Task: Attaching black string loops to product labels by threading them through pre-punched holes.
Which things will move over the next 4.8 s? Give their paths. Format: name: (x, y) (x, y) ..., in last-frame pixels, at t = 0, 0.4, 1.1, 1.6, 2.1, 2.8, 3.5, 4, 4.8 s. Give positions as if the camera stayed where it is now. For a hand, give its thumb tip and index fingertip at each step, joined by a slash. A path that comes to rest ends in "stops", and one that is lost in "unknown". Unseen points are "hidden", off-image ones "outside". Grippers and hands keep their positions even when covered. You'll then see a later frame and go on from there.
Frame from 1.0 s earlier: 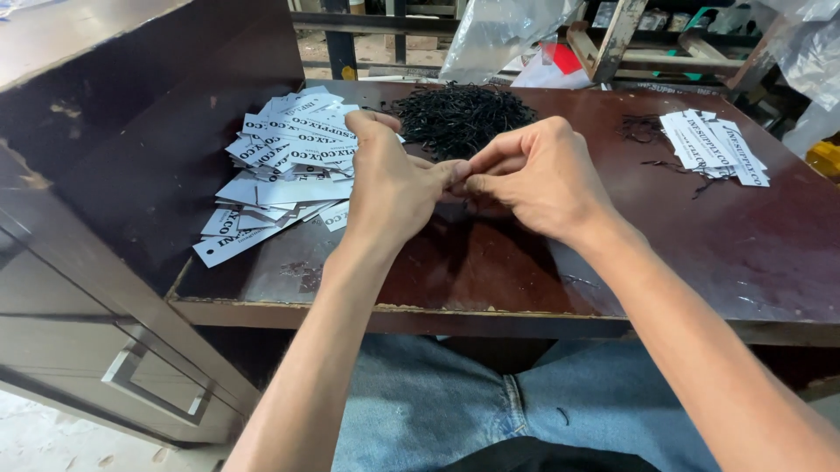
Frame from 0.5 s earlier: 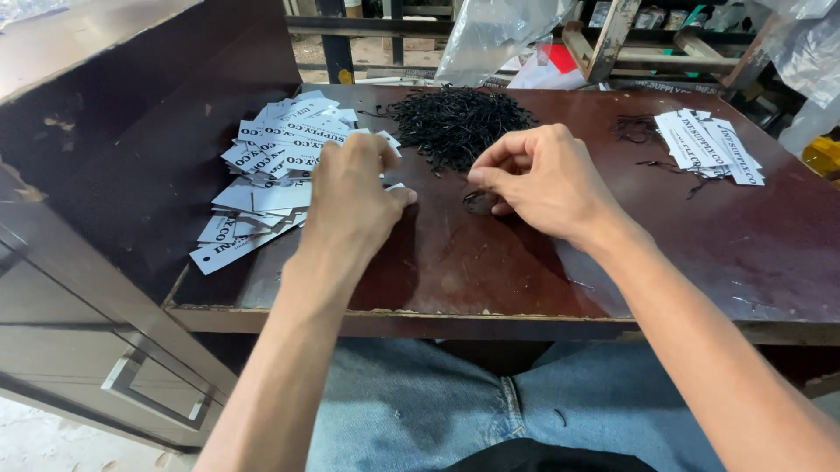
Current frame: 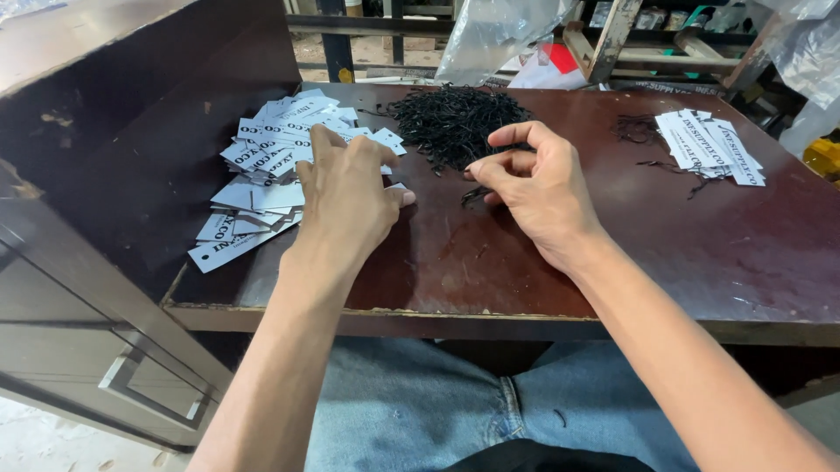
white printed product label: (394, 187) (391, 189) (386, 193) (368, 204) (382, 189) (439, 199) (447, 192) stops
black string loop: (472, 194) (471, 196) (454, 194) (452, 194) (465, 199) (476, 193) stops
left hand: (406, 196)/(392, 168) (406, 201)/(399, 198) (380, 191)/(378, 178) (334, 204)/(339, 175) (371, 170)/(392, 167) (438, 173)/(460, 161) (445, 165)/(467, 153) (443, 166)/(466, 154) (440, 166)/(460, 157)
right hand: (472, 170)/(485, 147) (473, 174)/(475, 155) (465, 187)/(450, 180) (465, 187)/(450, 177) (464, 183)/(460, 163) (474, 166)/(488, 135) (472, 175)/(488, 139) (478, 168)/(491, 140) (480, 162)/(496, 140)

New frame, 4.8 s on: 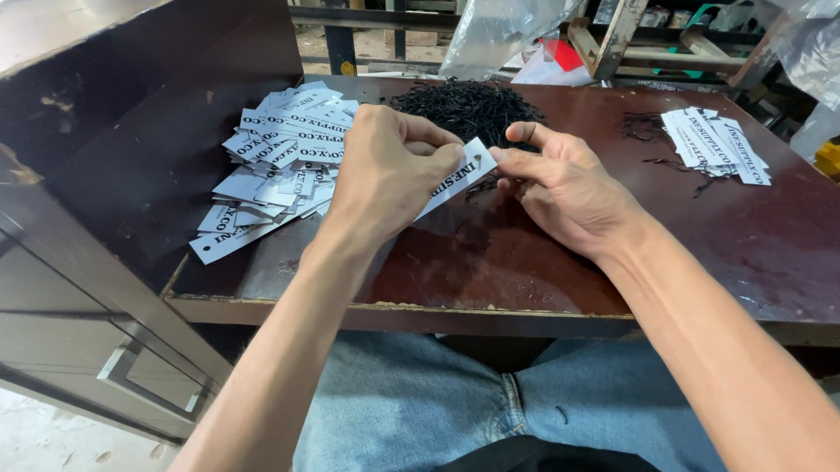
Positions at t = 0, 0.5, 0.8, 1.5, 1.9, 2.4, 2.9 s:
white printed product label: (450, 182) (432, 208) (432, 207) (435, 169) (429, 152) (464, 150) (630, 122)
black string loop: (482, 186) (473, 191) (474, 190) (420, 133) (404, 124) (446, 119) (621, 89)
left hand: (445, 159)/(465, 150) (436, 172)/(456, 164) (435, 169)/(451, 160) (409, 146)/(401, 142) (398, 137)/(395, 136) (440, 135)/(429, 135) (428, 150)/(428, 156)
right hand: (485, 155)/(502, 134) (448, 177)/(453, 155) (444, 163)/(448, 153) (542, 197)/(537, 183) (561, 211)/(553, 207) (499, 194)/(490, 190) (656, 166)/(655, 165)

